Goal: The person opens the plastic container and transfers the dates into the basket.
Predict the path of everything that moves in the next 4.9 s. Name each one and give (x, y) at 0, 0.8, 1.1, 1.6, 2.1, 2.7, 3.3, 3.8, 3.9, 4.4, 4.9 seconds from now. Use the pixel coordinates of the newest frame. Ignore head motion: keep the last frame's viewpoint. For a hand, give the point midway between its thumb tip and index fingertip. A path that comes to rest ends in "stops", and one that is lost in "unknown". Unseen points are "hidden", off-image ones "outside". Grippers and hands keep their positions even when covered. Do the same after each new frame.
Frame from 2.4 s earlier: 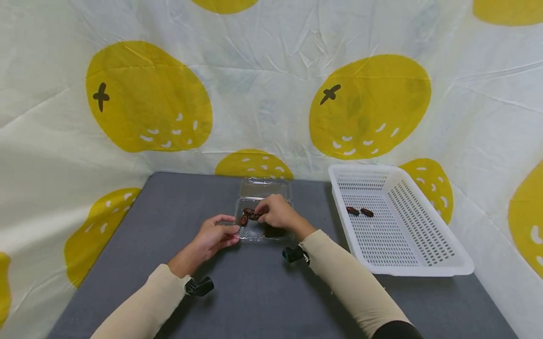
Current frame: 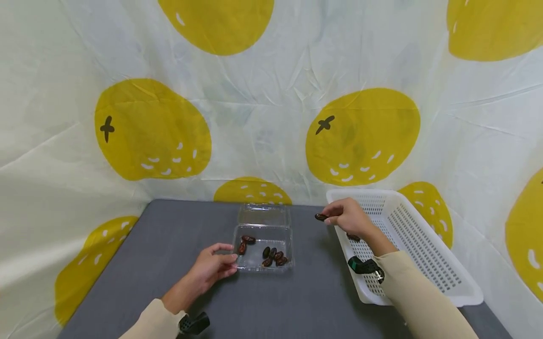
dark brown date: hidden (348, 215) (358, 218) (367, 222) (374, 225) (381, 229) (384, 233) (387, 236) (387, 236) stops

